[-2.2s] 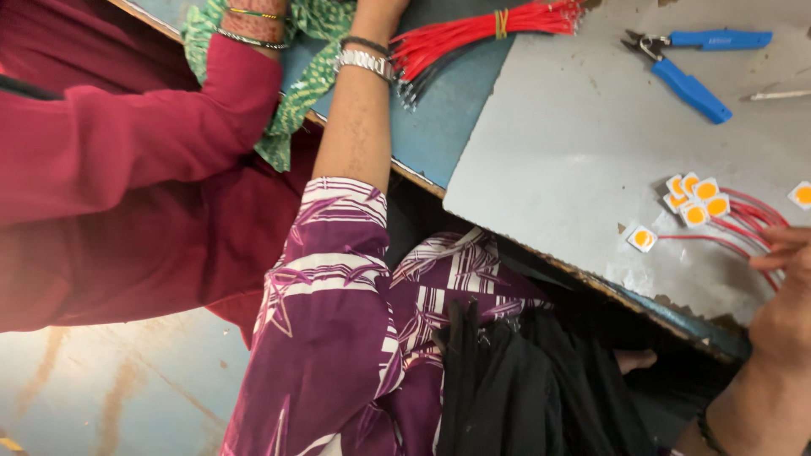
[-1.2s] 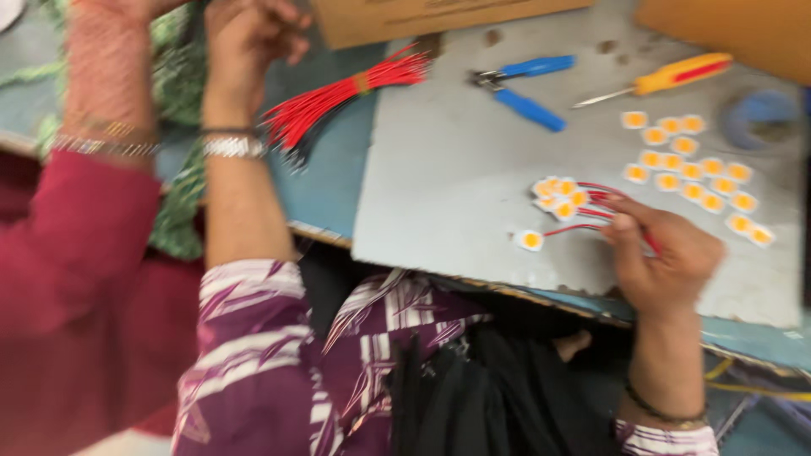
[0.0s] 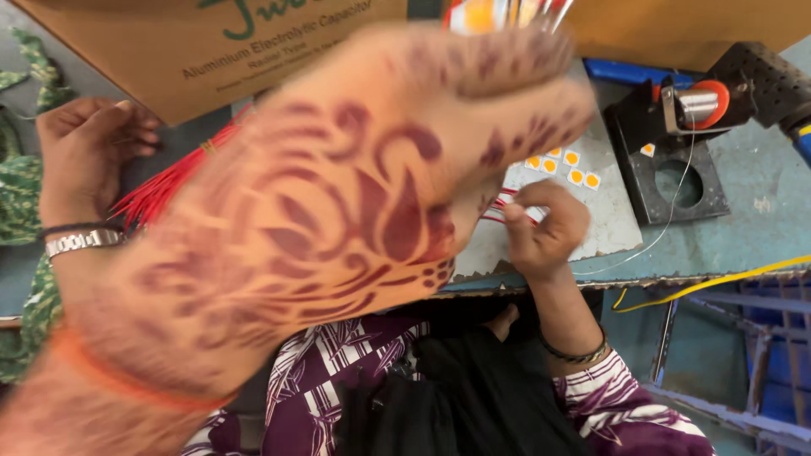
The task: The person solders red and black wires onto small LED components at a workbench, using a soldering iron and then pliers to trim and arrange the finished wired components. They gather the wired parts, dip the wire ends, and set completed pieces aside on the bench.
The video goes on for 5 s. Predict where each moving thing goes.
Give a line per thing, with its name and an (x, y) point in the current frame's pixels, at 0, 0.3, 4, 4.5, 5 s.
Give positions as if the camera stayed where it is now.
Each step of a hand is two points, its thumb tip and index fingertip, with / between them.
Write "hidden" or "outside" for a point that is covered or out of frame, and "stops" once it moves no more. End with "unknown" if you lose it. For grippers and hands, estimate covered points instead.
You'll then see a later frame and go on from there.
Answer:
left hand: (133, 90)/(147, 102) (139, 81)/(149, 87) (111, 63)/(123, 67) (133, 46)/(148, 51) (150, 63)/(163, 71)
right hand: (498, 204)/(523, 195) (451, 159)/(554, 91) (532, 131)/(662, 160) unknown

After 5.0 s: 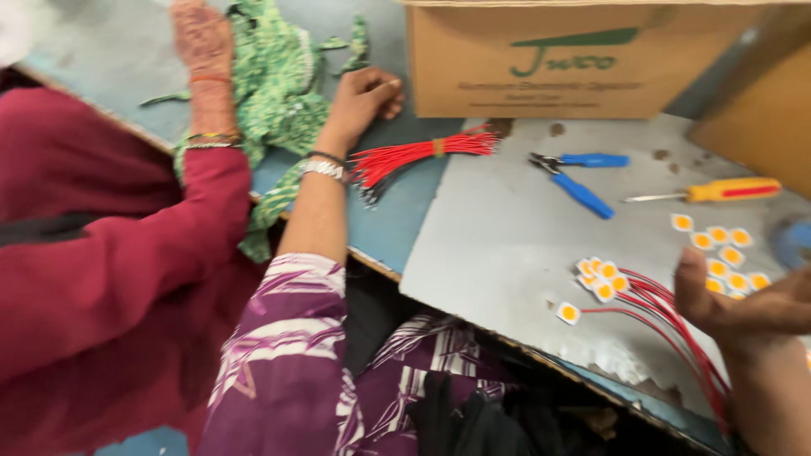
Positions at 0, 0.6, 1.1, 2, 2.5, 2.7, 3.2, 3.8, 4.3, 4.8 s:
banded bundle of red and black wires: (422, 151) (422, 151) (400, 151) (536, 175) (539, 178) (563, 201) (571, 205) (559, 192) (545, 199) (537, 181)
bunch of yellow LEDs with red wires: (640, 294) (640, 294) (640, 294) (616, 291) (604, 279) stops
left hand: (418, 62)/(421, 70) (407, 144)/(404, 132) (426, 160)/(420, 140) (563, 168)/(556, 170) (571, 166)/(568, 167) (583, 188)/(584, 192) (575, 177)/(581, 193) (568, 173)/(579, 187) (579, 202)/(575, 188) (519, 165)/(514, 177)
right hand: (687, 268)/outside (683, 269)/(791, 262) (655, 246)/(709, 245) (593, 306)/(586, 260) (594, 274)/(592, 237) (624, 235)/(620, 205) (592, 209)/(588, 189) (584, 178)/(583, 187) (582, 195)/(573, 189) (528, 198)/(531, 186)

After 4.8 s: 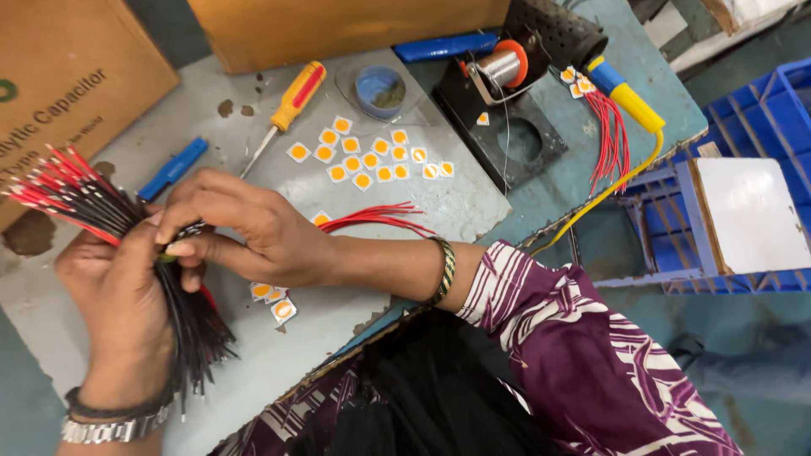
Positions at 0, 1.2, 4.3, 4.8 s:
banded bundle of red and black wires: (146, 253) outside (93, 249) (120, 248)
small bunch of black wires: hidden (82, 235) (163, 229) (182, 232)
left hand: (152, 214)/(167, 227) (20, 243)/outside (109, 238)/(101, 218) (147, 226)/(151, 218)
right hand: (185, 247)/(171, 237) (216, 202)/(221, 115) unknown

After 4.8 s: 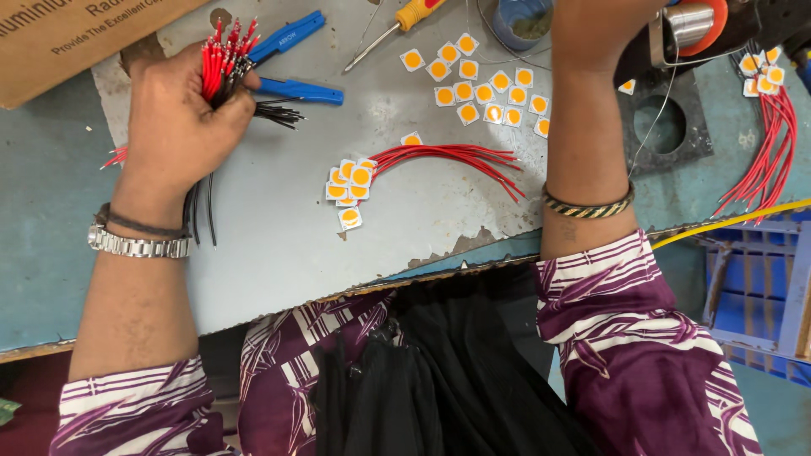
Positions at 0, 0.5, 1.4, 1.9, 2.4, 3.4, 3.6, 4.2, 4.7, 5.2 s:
banded bundle of red and black wires: (209, 108) (222, 108) (225, 110) (226, 108) (222, 108) (219, 108) (219, 109) (215, 108) (216, 108) (222, 110)
small bunch of black wires: (266, 111) (278, 119) (286, 126) (282, 125) (278, 124) (276, 126) (275, 128) (272, 129) (274, 129) (279, 130)
left hand: (237, 94)/(243, 87) (262, 100)/(255, 83) (272, 109)/(268, 87) (267, 107)/(259, 88) (262, 102)/(253, 84) (261, 105)/(251, 86) (261, 104)/(247, 89) (255, 106)/(249, 89) (256, 106)/(247, 90) (261, 107)/(255, 90)

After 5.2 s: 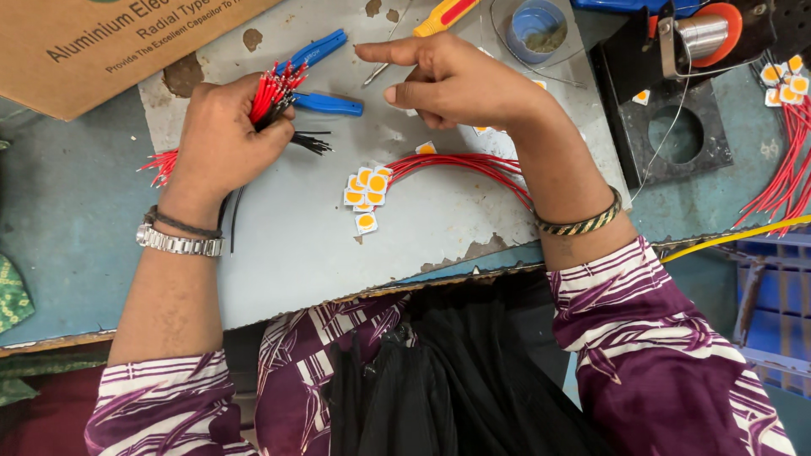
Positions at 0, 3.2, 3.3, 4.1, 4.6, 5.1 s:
banded bundle of red and black wires: (250, 120) (262, 120) (260, 112) (285, 116) (313, 137) (322, 130)
small bunch of black wires: (302, 139) (318, 133) (321, 125) (334, 103) (346, 79) (360, 64)
left hand: (286, 118)/(280, 102) (299, 110)/(294, 92) (294, 102)/(291, 80) (315, 84)/(291, 59) (340, 92)/(326, 79) (340, 90)/(327, 77)
right hand: (396, 99)/(357, 51) (410, 55)/(394, 3) (394, 94)/(357, 42) (339, 92)/(309, 81) (358, 61)/(358, 93) (406, 6)/(385, 29)

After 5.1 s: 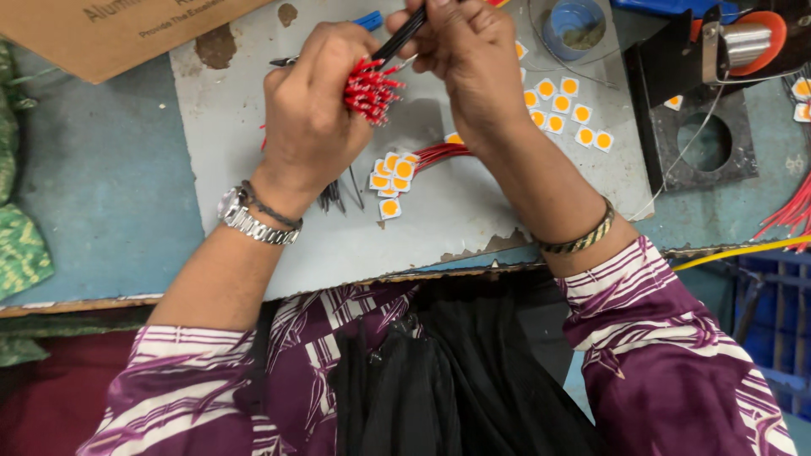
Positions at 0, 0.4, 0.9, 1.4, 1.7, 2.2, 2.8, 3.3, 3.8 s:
banded bundle of red and black wires: (352, 111) (341, 128) (31, 173) (48, 179) stops
small bunch of black wires: (390, 48) (414, 34) (422, 39) (425, 40) (395, 52) (387, 55) (393, 55) (396, 57) (394, 48)
left hand: (369, 74)/(359, 59) (350, 102)/(341, 89) (138, 133)/(22, 52) (419, 55)/(421, 60) (388, 61)/(387, 48) (389, 65)/(402, 48) (392, 70)/(399, 86) (398, 72)/(402, 75) (393, 65)/(404, 56)
right hand: outside/(417, 15) outside outside (448, 29)/(412, 34) (395, 41)/(374, 18) (396, 44)/outside (397, 44)/outside (405, 33)/outside (398, 42)/outside

